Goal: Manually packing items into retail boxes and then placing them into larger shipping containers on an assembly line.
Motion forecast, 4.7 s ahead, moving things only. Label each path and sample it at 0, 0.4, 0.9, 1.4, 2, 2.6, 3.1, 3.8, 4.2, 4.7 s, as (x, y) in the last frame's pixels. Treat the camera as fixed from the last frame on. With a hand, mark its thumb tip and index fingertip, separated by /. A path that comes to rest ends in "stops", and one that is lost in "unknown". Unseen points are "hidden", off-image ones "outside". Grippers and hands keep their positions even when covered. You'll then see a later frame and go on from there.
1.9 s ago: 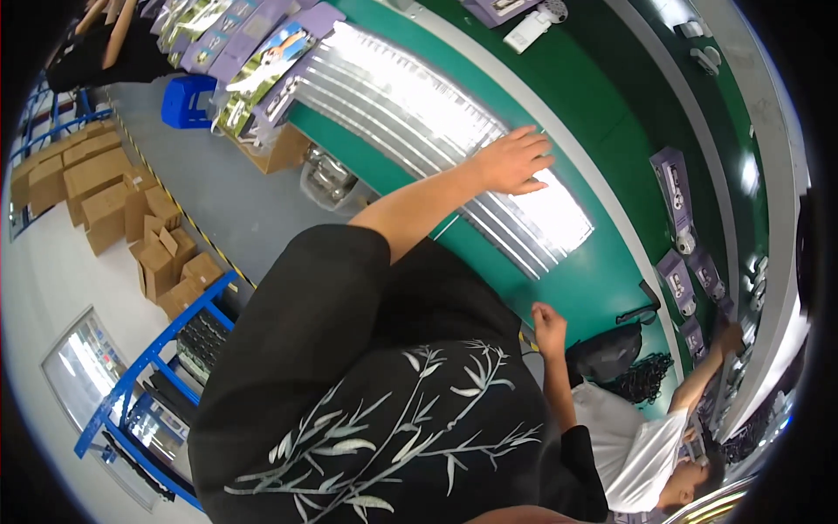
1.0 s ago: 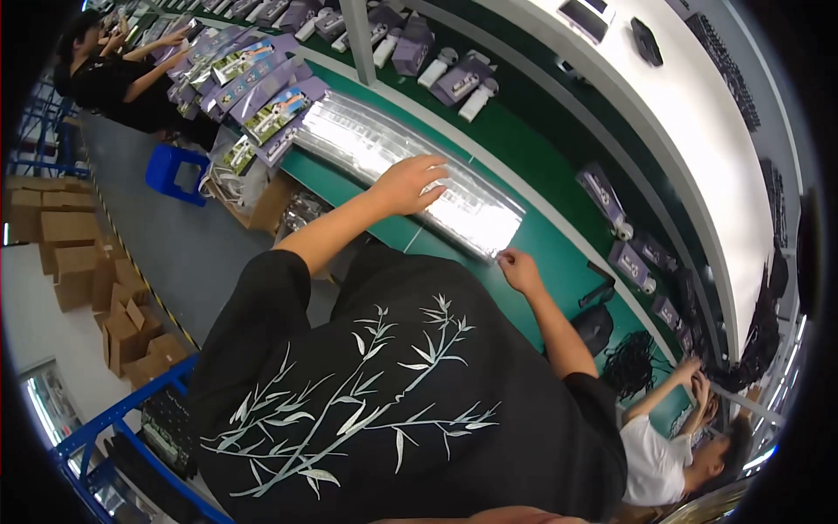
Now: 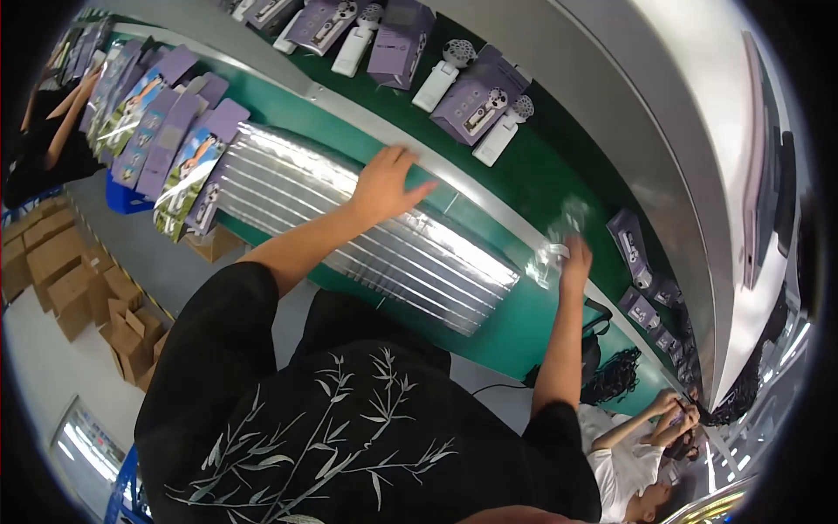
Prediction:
purple retail box: (478, 96) (510, 106) (482, 188) (591, 236) (591, 236) (591, 236) (591, 236) (591, 236) (591, 236) hidden
white handheld fan: (503, 131) (522, 150) (598, 174) (616, 264) (616, 264) (616, 264) (616, 264) (616, 264) (616, 264) hidden
clear plastic tray: (555, 245) (533, 146) (595, 169) (618, 267) (618, 267) (618, 267) (618, 267) (618, 267) (618, 267) hidden
purple retail box: (401, 42) (401, 42) (401, 42) (401, 42) (401, 42) (441, 176) (574, 162) (609, 173) stops
white handheld fan: (443, 75) (443, 75) (443, 75) (443, 75) (443, 75) (537, 160) (611, 199) (621, 207) (621, 207) hidden
clear plastic tray: hidden hidden hidden hidden (539, 295) (538, 155) (612, 198) (623, 211) (623, 211) hidden
purple retail box: (321, 22) (321, 22) (321, 22) (321, 22) (321, 22) (321, 22) (475, 50) (452, 131) (473, 129) (479, 138)
white handheld fan: (357, 39) (357, 39) (357, 39) (357, 39) (357, 39) (357, 39) (357, 39) hidden hidden (539, 187)
clear plastic tray: hidden hidden hidden hidden hidden hidden hidden hidden (557, 280) (535, 189)
left hand: (435, 190)/(423, 150) (493, 137)/(477, 103) (442, 177)/(433, 145) (522, 266)/(517, 240) (532, 190)/(523, 160) (411, 185)/(395, 149) (480, 103)/(455, 63) (455, 189)/(426, 147) (453, 194)/(426, 149) (452, 187)/(426, 145)
right hand: (572, 238)/(564, 252) (517, 130)/(516, 132) (581, 186)/(588, 167) (579, 272)/(581, 264) (551, 287)/(540, 303) (547, 147)/(536, 134) (596, 184)/(600, 167) (520, 289)/(514, 289) (559, 265)/(553, 279) (554, 165)/(546, 147)

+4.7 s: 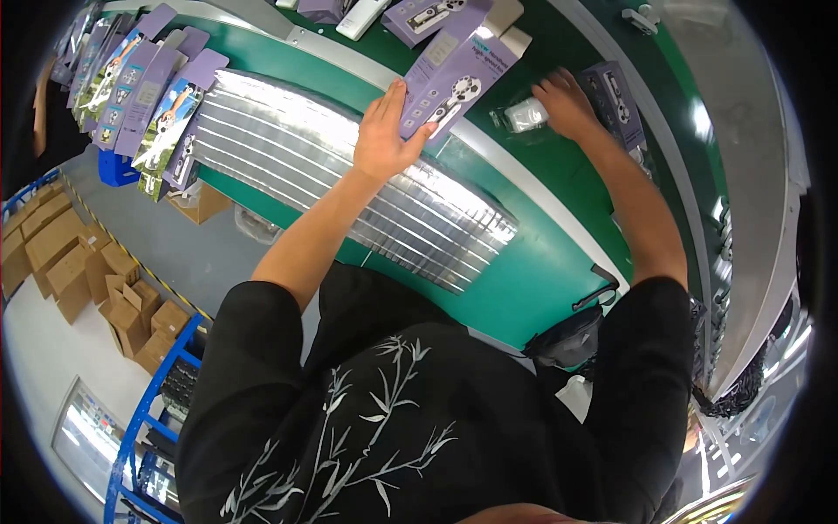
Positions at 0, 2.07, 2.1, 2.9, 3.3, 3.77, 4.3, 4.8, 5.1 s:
purple retail box: (461, 76) (633, 213) (633, 213) (633, 213) (633, 213) (633, 213) hidden hidden hidden
white handheld fan: (529, 114) (653, 245) (653, 245) (653, 245) hidden hidden hidden hidden hidden
clear plastic tray: (524, 117) (653, 247) (653, 247) (653, 247) hidden hidden hidden hidden hidden
purple retail box: (426, 17) (487, 85) (492, 90) (609, 104) stops
white handheld fan: hidden (607, 58) (604, 63) (681, 222) stops
clear plastic tray: hidden (600, 53) (595, 57) (635, 160) (635, 160) (635, 160) hidden hidden hidden
purple retail box: hidden (418, 23) (418, 23) (456, 82) (445, 97) (442, 84) (464, 80) (607, 152) (646, 198)
white handheld fan: hidden (512, 98) (512, 98) (512, 98) (512, 98) (512, 98) (562, 109) (627, 188) (658, 240)
clear plastic tray: hidden hidden hidden hidden (492, 254) (556, 154) (561, 106) (626, 186) (659, 242)
left hand: (431, 127)/(399, 83) (441, 135)/(430, 84) (445, 137)/(438, 85) (434, 102)/(411, 57) (423, 99)/(399, 50) (421, 99)/(396, 50) (433, 100)/(429, 62) (618, 222)/(626, 212) (683, 346)/(683, 326)
right hand: (550, 108)/(539, 89) (590, 99)/(596, 80) (591, 102)/(597, 82) (509, 236)/(510, 242) (481, 255)/(479, 264) (585, 131)/(575, 145) (581, 136)/(577, 114) (626, 201)/(629, 189) (555, 239)/(553, 238)

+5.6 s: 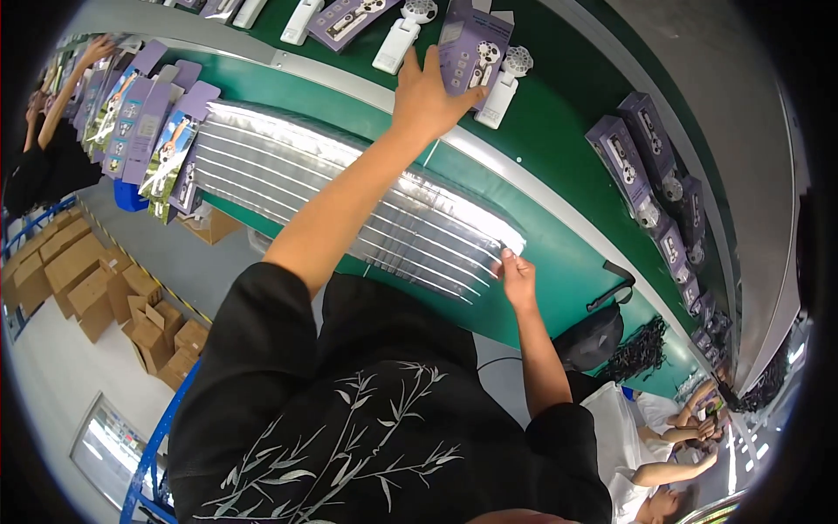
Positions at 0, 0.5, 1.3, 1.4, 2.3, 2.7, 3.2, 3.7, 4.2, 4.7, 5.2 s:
purple retail box: (473, 47) (446, 80) (441, 84) (444, 86) (457, 112) (513, 140) (575, 165) (619, 191) (631, 212) stops
white handheld fan: (503, 86) (503, 86) (538, 121) (546, 119) (570, 144) (598, 149) (637, 199) (647, 225) (658, 243) stops
clear plastic tray: (498, 269) (545, 205) (540, 126) (546, 138) (570, 142) (596, 150) (634, 194) (645, 224) (658, 244) stops
purple retail box: (351, 18) (351, 18) (351, 18) (351, 18) (351, 18) (351, 18) (351, 18) (531, 71) (494, 115) (498, 119) (516, 176)
clear plastic tray: hidden (551, 214) (541, 204) (541, 204) (541, 204) (541, 204) (541, 204) (541, 204) (561, 202) (568, 217) (518, 251)
left hand: (473, 79)/(437, 47) (412, 115)/(396, 79) (405, 114)/(396, 83) (407, 114)/(398, 83) (406, 124)/(405, 93) (449, 128)/(459, 103) (521, 123)/(523, 111) (522, 102)/(514, 44) (470, 156)/(449, 94) (470, 155)/(453, 95) (492, 186)/(499, 170)
right hand: (501, 252)/(496, 269) (586, 166)/(592, 191) (548, 143)/(542, 113) (549, 152)/(546, 124) (574, 125)/(564, 117) (608, 159)/(609, 127) (626, 209)/(641, 190) (635, 210)/(636, 198) (559, 175)/(546, 185) (578, 202)/(568, 206) (537, 239)/(525, 260)

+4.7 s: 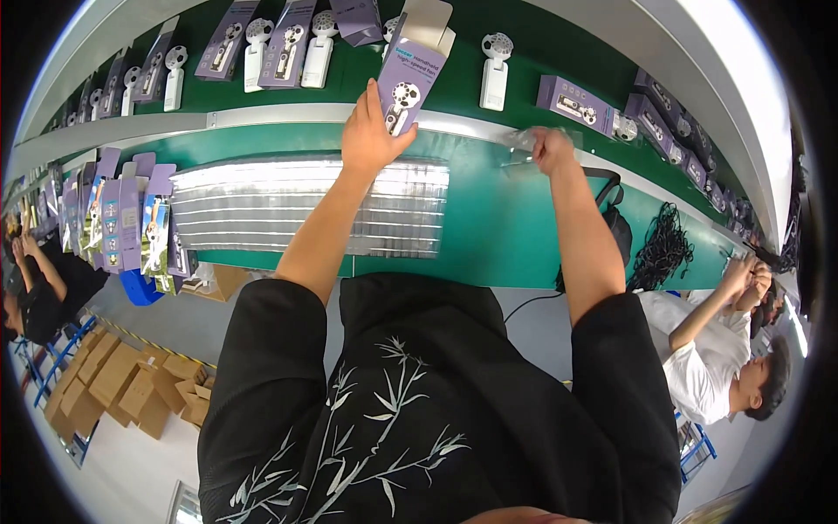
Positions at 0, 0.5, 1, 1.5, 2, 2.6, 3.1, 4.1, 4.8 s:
purple retail box: (410, 79) (442, 118) (415, 113) (526, 80) (567, 76) (567, 76) (567, 76) hidden hidden
white handheld fan: (495, 71) (495, 71) (515, 77) hidden hidden hidden hidden hidden hidden
clear plastic tray: (540, 148) (498, 196) (520, 79) hidden hidden hidden hidden hidden hidden
clear plastic tray: hidden (465, 232) (465, 232) (465, 232) (465, 232) (439, 230) (494, 83) (593, 131) (600, 132)
purple retail box: hidden (378, 23) (378, 23) hidden hidden (340, 137) (368, 192) (537, 115) (548, 115)
white handheld fan: (306, 57) (306, 57) (306, 57) (306, 57) (306, 57) (306, 57) (495, 84) (589, 132) (597, 131)
purple retail box: hidden (316, 53) (316, 53) (316, 53) (316, 53) (316, 53) (316, 53) hidden (374, 112)
left hand: (413, 125)/(371, 79) (438, 142)/(443, 127) (413, 173)/(374, 124) (487, 101)/(500, 59) (468, 30)/(444, 10) (341, 183)/(312, 147) (347, 243)/(325, 197) (474, 60)/(454, 34) (367, 147)/(339, 109)
right hand: (541, 129)/(533, 137) (505, 174)/(505, 200) (508, 77)/(528, 77) (588, 29)/(574, 23) (498, 186)/(508, 203) (433, 236)/(436, 248) (490, 67)/(505, 72) (569, 123)/(566, 125) (379, 217)/(384, 229)

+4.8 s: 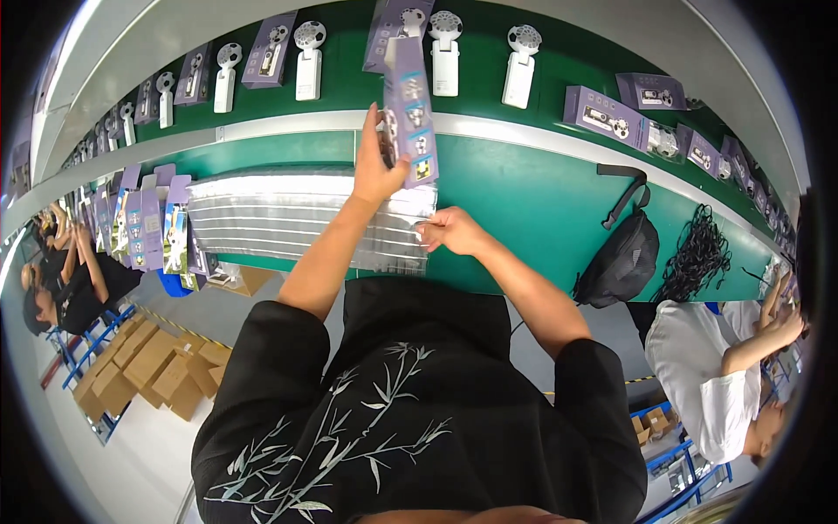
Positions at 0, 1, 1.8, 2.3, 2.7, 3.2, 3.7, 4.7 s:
purple retail box: (410, 111) hidden hidden (654, 91) hidden hidden hidden hidden
purple retail box: (393, 29) hidden hidden (456, 97) (478, 111) (563, 132) (639, 131) (662, 134)
white handheld fan: (445, 54) (445, 54) (445, 54) (445, 54) (445, 54) (592, 96) (691, 155) (704, 158)
clear plastic tray: hidden hidden hidden (498, 242) (587, 204) (655, 173) (693, 155) (706, 160)
purple retail box: hidden hidden hidden hidden hidden hidden (505, 51) (471, 99)
left hand: (402, 153)/(368, 110) (491, 128)/(477, 87) (576, 68)/(580, 45) (474, 133)/(412, 89) (483, 154)/(423, 100) (518, 165)/(506, 102) (619, 102)/(606, 64) (469, 158)/(421, 105)
right hand: (417, 229)/(424, 241) (582, 49)/(583, 47) (662, 74)/(655, 67) (457, 222)/(457, 232) (623, 103)/(625, 107) (665, 95)/(648, 83) (660, 133)/(659, 130) (631, 147)/(631, 127)

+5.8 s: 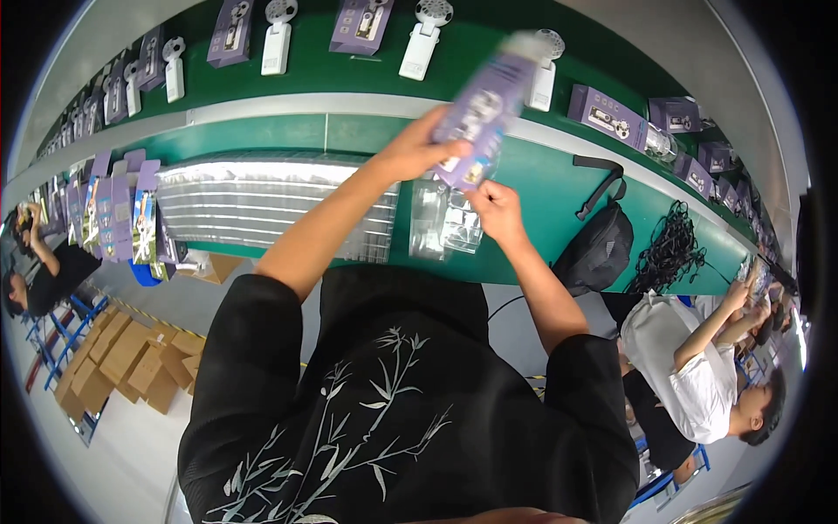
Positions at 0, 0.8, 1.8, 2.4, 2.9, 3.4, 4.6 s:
purple retail box: (484, 115) (475, 121) (632, 85) hidden hidden hidden hidden
clear plastic tray: (428, 220) (428, 220) (431, 238) (513, 194) (546, 207) hidden (675, 147)
clear plastic tray: hidden hidden hidden hidden (509, 180) (470, 207) (477, 188)
left hand: (466, 146)/(457, 103) (476, 133)/(456, 81) (447, 183)/(441, 161) (519, 161)/(515, 136) (523, 162)/(496, 136) (573, 60)/(528, 21) (501, 70)/(479, 32)
right hand: (466, 186)/(482, 207) (575, 20)/(564, 25) (426, 249)/(435, 249) (518, 180)/(529, 209) (555, 175)/(560, 202) (569, 60)/(591, 69) (442, 208)/(459, 212)

